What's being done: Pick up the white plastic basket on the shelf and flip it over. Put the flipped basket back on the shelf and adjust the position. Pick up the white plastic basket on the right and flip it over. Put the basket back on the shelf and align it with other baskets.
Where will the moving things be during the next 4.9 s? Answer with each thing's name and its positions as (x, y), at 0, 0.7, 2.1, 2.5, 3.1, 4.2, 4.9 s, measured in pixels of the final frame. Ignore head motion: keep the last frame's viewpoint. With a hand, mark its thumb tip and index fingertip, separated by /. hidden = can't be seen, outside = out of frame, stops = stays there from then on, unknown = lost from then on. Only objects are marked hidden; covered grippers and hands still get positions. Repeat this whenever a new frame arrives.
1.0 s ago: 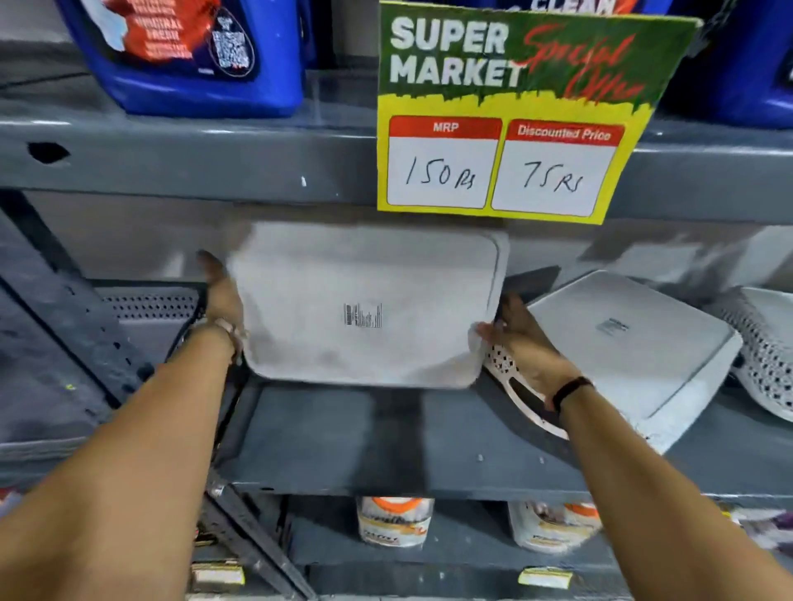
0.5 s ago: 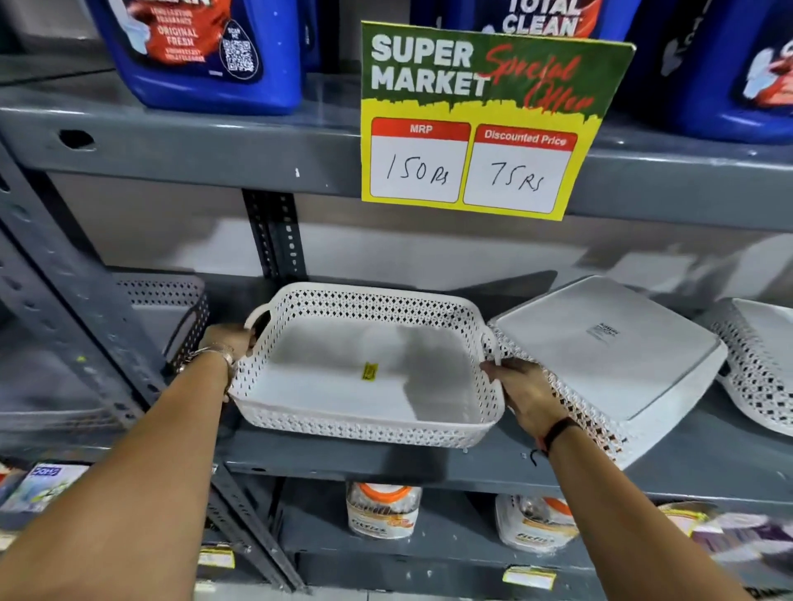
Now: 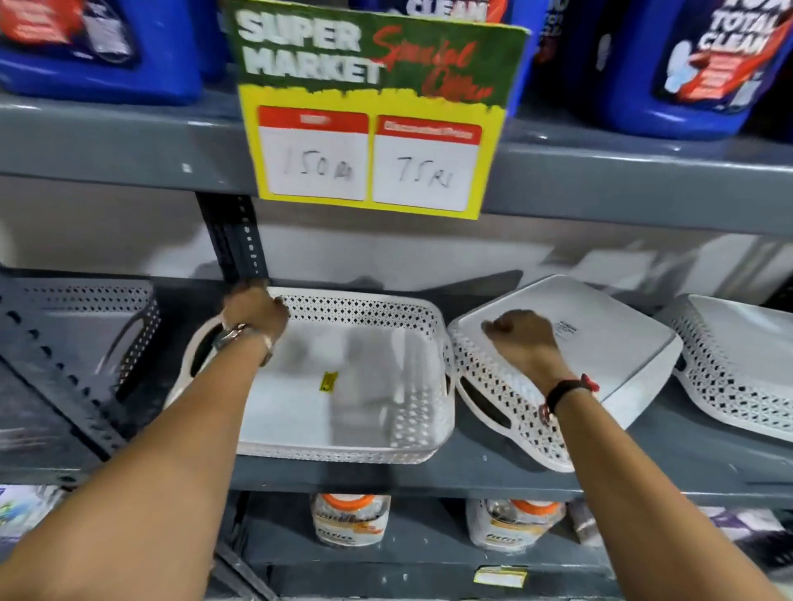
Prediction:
white perforated plastic basket: (322, 375) (338, 376) stops
white perforated plastic basket: (572, 359) (568, 362) (578, 386) (561, 384) (561, 384) (566, 388) (557, 386)
white perforated plastic basket: (740, 363) (740, 363) (740, 363) (684, 384) (715, 328) (775, 400) (781, 395)
left hand: (290, 298)/(282, 299) (493, 304)/(469, 361) (551, 308)/(511, 297) (718, 316)/(714, 327) (714, 279)/(747, 307) (628, 335)/(604, 310) (468, 360)/(455, 355)
right hand: (495, 316)/(504, 344) (627, 299)/(619, 313) (756, 328)/(748, 315) outside outside (735, 355)/(722, 344) (706, 379)/(691, 344)

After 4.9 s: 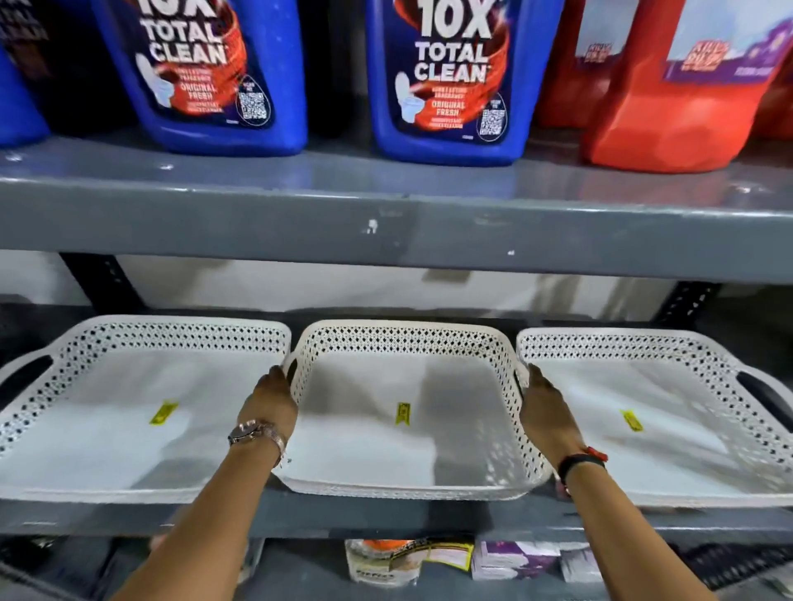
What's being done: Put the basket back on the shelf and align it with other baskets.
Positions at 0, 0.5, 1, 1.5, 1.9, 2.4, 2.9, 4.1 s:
white perforated plastic basket: (405, 409) (405, 407) (408, 384) (408, 399) (407, 411) (409, 417) stops
left hand: (280, 385)/(278, 380) (281, 388)/(284, 345) (301, 346)/(295, 328) (289, 375)/(289, 343) (282, 394)/(282, 355) (279, 400)/(280, 359) (284, 396)/(284, 364) (284, 397)/(283, 357)
right hand: (537, 400)/(532, 361) (540, 400)/(530, 352) (533, 371)/(523, 328) (539, 391)/(528, 346) (544, 400)/(532, 354) (550, 408)/(535, 359) stops

